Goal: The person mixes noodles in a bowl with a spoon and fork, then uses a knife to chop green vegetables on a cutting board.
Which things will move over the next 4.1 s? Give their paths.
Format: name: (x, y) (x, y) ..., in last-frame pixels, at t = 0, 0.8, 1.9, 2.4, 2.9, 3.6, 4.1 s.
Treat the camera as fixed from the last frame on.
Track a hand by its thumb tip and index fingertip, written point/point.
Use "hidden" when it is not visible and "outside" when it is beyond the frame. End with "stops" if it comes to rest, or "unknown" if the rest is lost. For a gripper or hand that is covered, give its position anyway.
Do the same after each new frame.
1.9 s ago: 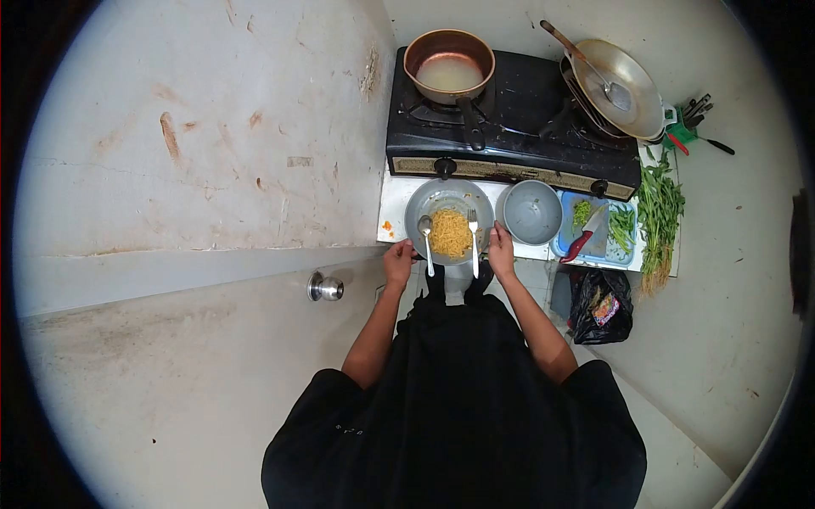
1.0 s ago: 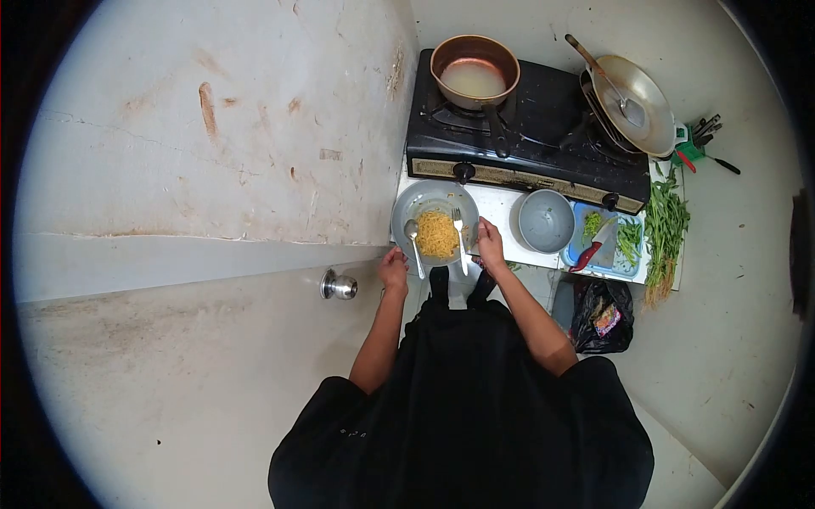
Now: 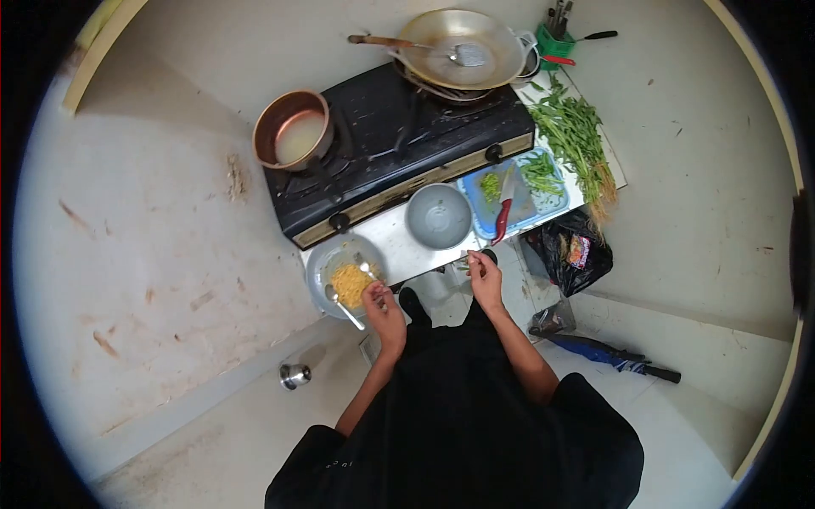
small bunch of green stems: hidden hidden (540, 184) (518, 193) (524, 199) (525, 193) (519, 196)
left hand: (386, 287)/(379, 280) (510, 214)/(497, 203) (508, 221)/(501, 222) (506, 225)/(500, 228) (511, 224)/(504, 225) (513, 228)/(508, 229) (507, 229)/(501, 231)
right hand: (468, 256)/(467, 251) (548, 193)/(548, 184) (541, 190)/(541, 185) (520, 196)/(519, 188) (533, 188)/(536, 183) (532, 190)/(535, 175) (519, 197)/(515, 190)

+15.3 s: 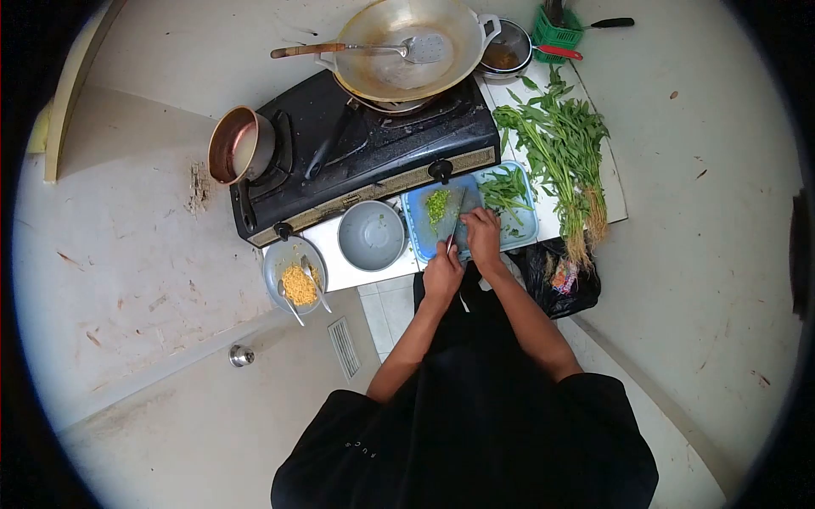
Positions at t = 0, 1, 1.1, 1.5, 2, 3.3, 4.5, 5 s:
left hand: (453, 246)/(446, 247) (456, 244)/(449, 246) (456, 248)/(449, 249) (453, 243)/(446, 247) (455, 246)/(447, 248) (441, 244)/(435, 241) (445, 245)/(437, 243) (438, 255)/(428, 252)

